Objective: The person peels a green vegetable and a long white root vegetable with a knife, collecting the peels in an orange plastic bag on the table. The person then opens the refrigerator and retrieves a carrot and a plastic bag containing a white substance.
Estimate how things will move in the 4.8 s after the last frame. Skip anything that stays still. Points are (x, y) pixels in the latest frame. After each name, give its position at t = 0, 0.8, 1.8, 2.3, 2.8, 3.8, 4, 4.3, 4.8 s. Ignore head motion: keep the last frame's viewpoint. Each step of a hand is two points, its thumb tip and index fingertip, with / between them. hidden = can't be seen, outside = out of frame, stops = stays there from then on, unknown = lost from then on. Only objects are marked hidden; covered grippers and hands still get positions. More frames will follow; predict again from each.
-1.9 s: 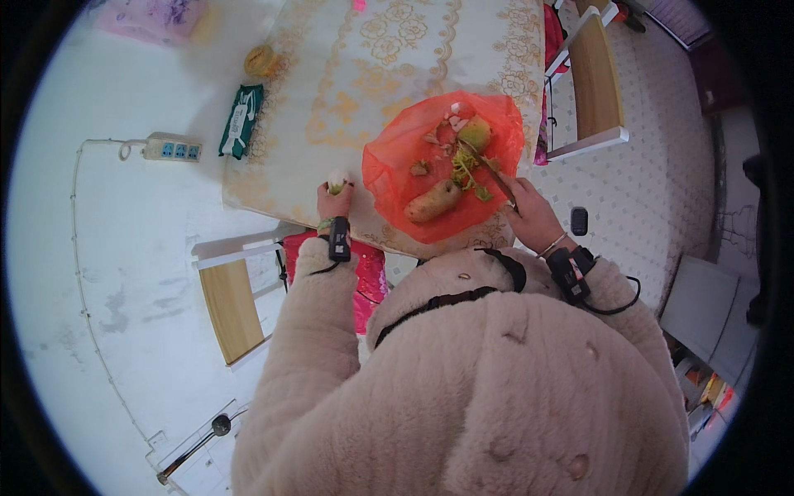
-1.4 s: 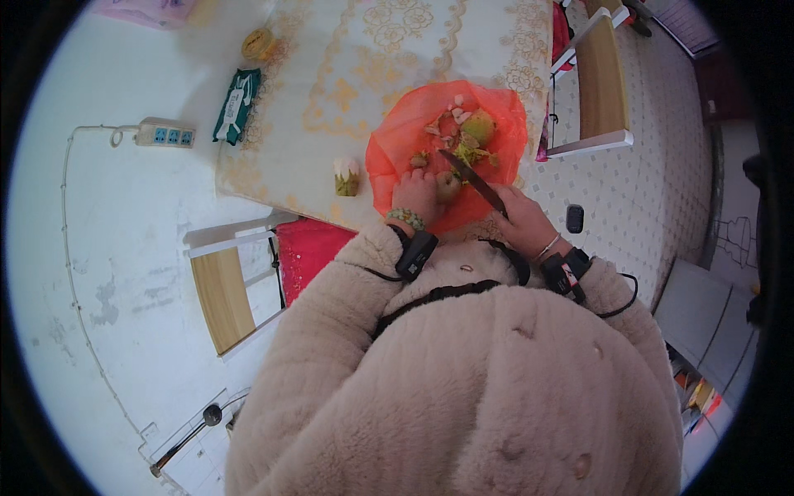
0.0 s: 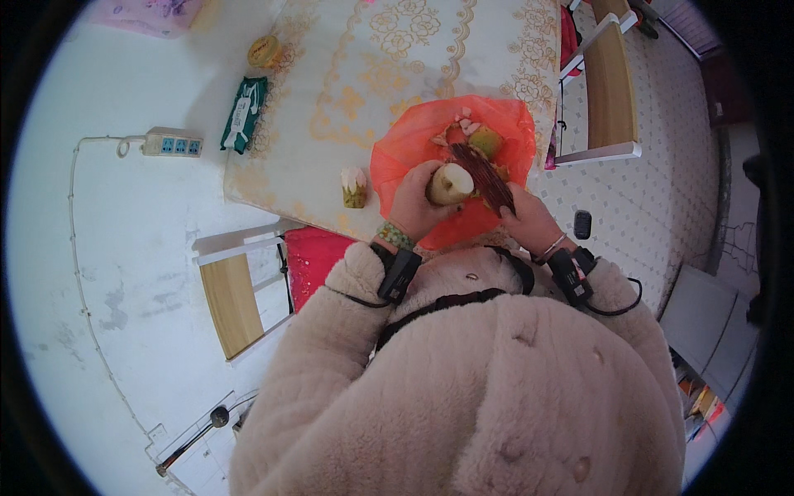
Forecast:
cleaver with striped blade: (484, 177) (446, 204) (443, 208) (468, 175) (481, 176) (490, 179) (488, 181) (496, 176) (471, 186)
tapered white root vegetable: (449, 185) (452, 181) (447, 183) (466, 208) (448, 193) (452, 193) (458, 193) (454, 188) (448, 199)
left hand: (460, 202)/(442, 164) (453, 205)/(453, 189) (449, 220)/(444, 199) (463, 233)/(448, 204) (453, 215)/(436, 185) (460, 214)/(441, 180) (456, 212)/(442, 172) (449, 214)/(444, 172) (451, 217)/(455, 191)
right hand: (504, 209)/(502, 192) (491, 227)/(483, 207) (488, 231)/(481, 212) (500, 205)/(499, 188) (511, 215)/(510, 195) (516, 211)/(514, 193) (513, 214)/(512, 197) (515, 213)/(515, 190) (510, 221)/(504, 199)

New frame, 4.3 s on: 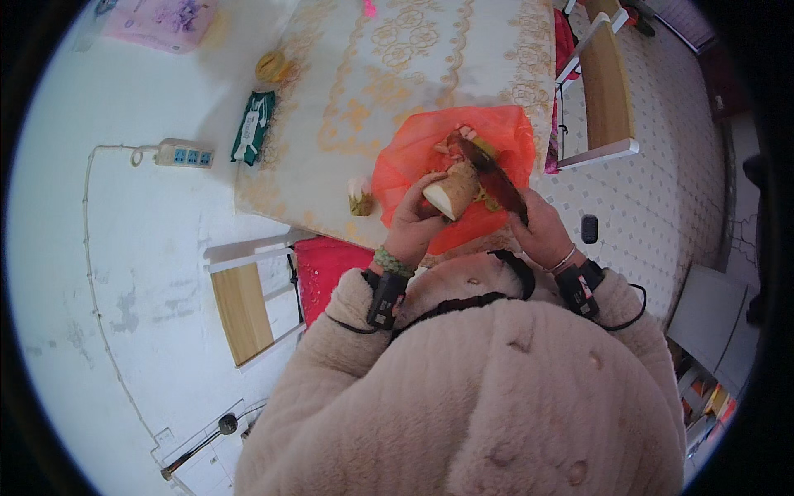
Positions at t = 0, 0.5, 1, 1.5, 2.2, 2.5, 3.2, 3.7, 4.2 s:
cleaver with striped blade: (495, 180) (471, 191) (463, 199) (479, 195) (503, 180) (537, 152) (464, 209) (479, 184) (456, 217)
tapered white root vegetable: (453, 191) (449, 203) (441, 204) (445, 199) (440, 202) (437, 202) (450, 203) (455, 214) (451, 191)
left hand: (450, 218)/(445, 178) (453, 221)/(457, 196) (451, 224)/(442, 202) (442, 219)/(429, 186) (426, 201)/(444, 190) (430, 198)/(438, 192) (444, 205)/(454, 194) (451, 220)/(461, 206) (453, 229)/(454, 210)
right hand: (515, 214)/(515, 193) (510, 223)/(504, 201) (507, 226)/(498, 208) (499, 222)/(498, 212) (524, 210)/(522, 193) (547, 184)/(554, 173) (507, 231)/(500, 209) (516, 211)/(512, 190) (497, 237)/(493, 208)

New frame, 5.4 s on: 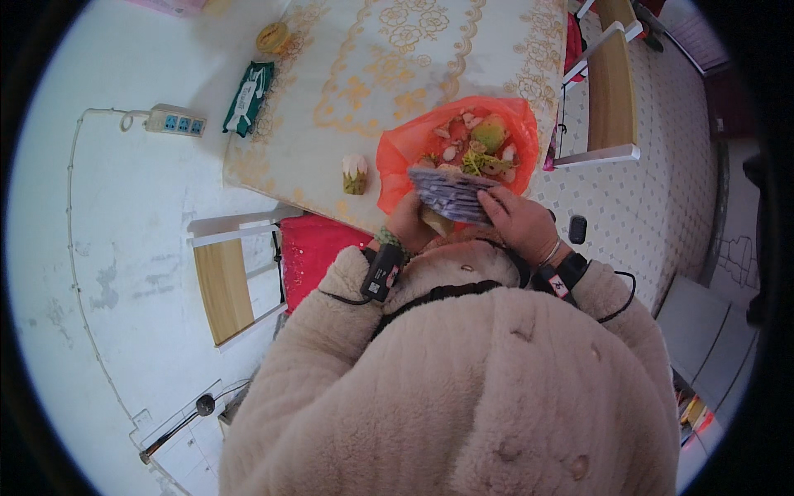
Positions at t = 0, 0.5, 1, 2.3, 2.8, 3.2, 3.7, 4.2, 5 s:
cleaver with striped blade: (452, 196) (451, 195) (443, 209) (474, 173) (472, 171) (448, 205) (446, 205) (482, 167) (523, 165)
tapered white root vegetable: (437, 219) (448, 222) (441, 179) (447, 196) (447, 194) (443, 173) (446, 172) (438, 181) (336, 158)
left hand: (429, 186)/(451, 177) (443, 191)/(457, 176) (447, 213)/(455, 201) (450, 212)/(455, 184) (453, 215)/(452, 186) (451, 203)/(447, 180) (453, 205)/(451, 175) (441, 207)/(422, 162) (455, 153)/(453, 132)
right hand: (491, 222)/(485, 191) (492, 223)/(483, 191) (484, 231)/(474, 201) (495, 216)/(494, 179) (495, 210)/(495, 178) (483, 229)/(475, 196) (483, 230)/(472, 198) (517, 203)/(508, 172) (537, 200)/(537, 175)

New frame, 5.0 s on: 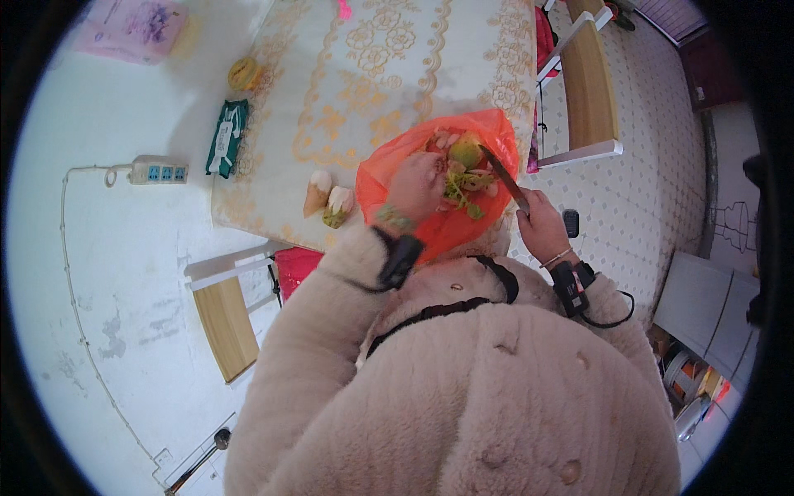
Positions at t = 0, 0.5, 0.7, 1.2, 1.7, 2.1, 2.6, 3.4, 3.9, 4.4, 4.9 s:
cleaver with striped blade: (504, 177) (520, 160) (505, 163) (506, 173) (521, 159) (498, 180) (477, 187) (448, 164) (444, 159) stops
large green radish: (465, 153) (457, 142) (435, 152) (455, 161) (449, 155) (440, 178) (446, 179) (445, 177) (443, 179) (444, 181) (433, 181)
left hand: (435, 174)/(430, 153) (455, 163)/(437, 144) (436, 175)/(421, 150) (444, 188)/(436, 163) (437, 178)/(453, 160) (440, 201)/(423, 177) (449, 201)/(426, 176) (447, 202)/(425, 173) (444, 202)/(426, 166) (445, 202)/(429, 166) (433, 192)/(426, 168)
right hand: (521, 211)/(519, 186) (532, 198)/(534, 175) (523, 200)/(523, 178) (521, 206)/(522, 184) (529, 193)/(532, 175) (516, 209)/(515, 193) (501, 213)/(503, 204) (475, 186)/(476, 178) (466, 184)/(470, 176) stops

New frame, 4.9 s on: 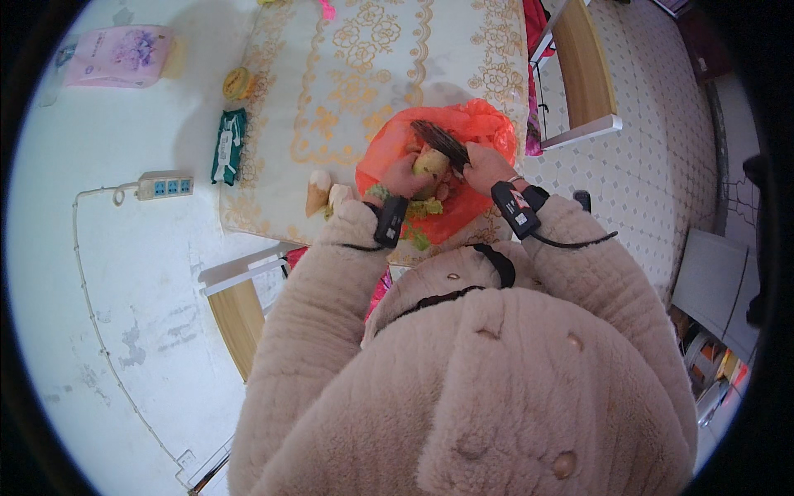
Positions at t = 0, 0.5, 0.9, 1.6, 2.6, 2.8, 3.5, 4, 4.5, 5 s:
cleaver with striped blade: (442, 144) (458, 140) (467, 148) (456, 183) (454, 176) (454, 172) (440, 169) (439, 172) (475, 156) (505, 141)
large green radish: (429, 171) (436, 167) (412, 167) (436, 188) (433, 185) (432, 184) (427, 188) (415, 193) (447, 189) (405, 185)
left hand: (432, 182)/(424, 159) (437, 185)/(429, 147) (408, 178)/(393, 154) (429, 182)/(437, 181) (435, 207)/(428, 183) (440, 208)/(426, 188) (433, 207)/(416, 183) (428, 211)/(413, 183) (449, 214)/(433, 176) (413, 213)/(389, 171)
right hand: (466, 167)/(469, 158) (482, 166)/(481, 150) (489, 179)/(482, 147) (491, 201)/(487, 189) (489, 199)/(489, 185) (487, 196)/(487, 184) (475, 191)/(470, 174) (474, 190)/(468, 172) (503, 181)/(504, 171) (519, 170)/(526, 162)

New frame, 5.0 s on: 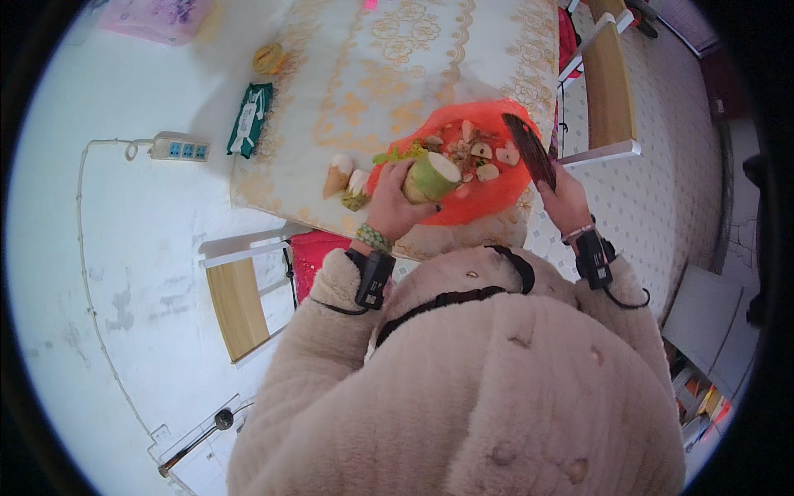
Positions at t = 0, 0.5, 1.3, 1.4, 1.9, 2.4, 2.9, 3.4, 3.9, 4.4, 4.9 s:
cleaver with striped blade: (530, 151) (508, 167) (501, 174) (501, 173) (499, 177) (446, 196) (449, 196) (444, 202) (458, 192) (437, 226) (449, 197)
large green radish: (431, 179) (446, 181) (440, 182) (447, 181) (448, 192) (454, 166) (450, 166) (438, 191) (436, 204) (447, 187) (442, 206)
left hand: (435, 208)/(417, 164) (451, 216)/(441, 164) (418, 168)/(441, 154) (425, 174)/(447, 156) (426, 169)/(454, 165) (423, 171)/(458, 167) (426, 175)/(460, 170) (414, 186)/(447, 178) (410, 189)/(444, 184) (414, 191)/(439, 180) (420, 188)/(452, 182)
right hand: (540, 180)/(548, 174) (534, 203)/(534, 186) (525, 208)/(524, 190) (525, 207)/(523, 190) (516, 209)/(514, 187) (493, 215)/(483, 190) (494, 214)/(483, 193) (489, 223)/(481, 195) (500, 215)/(486, 191) (487, 233)/(474, 208) (496, 218)/(481, 194)

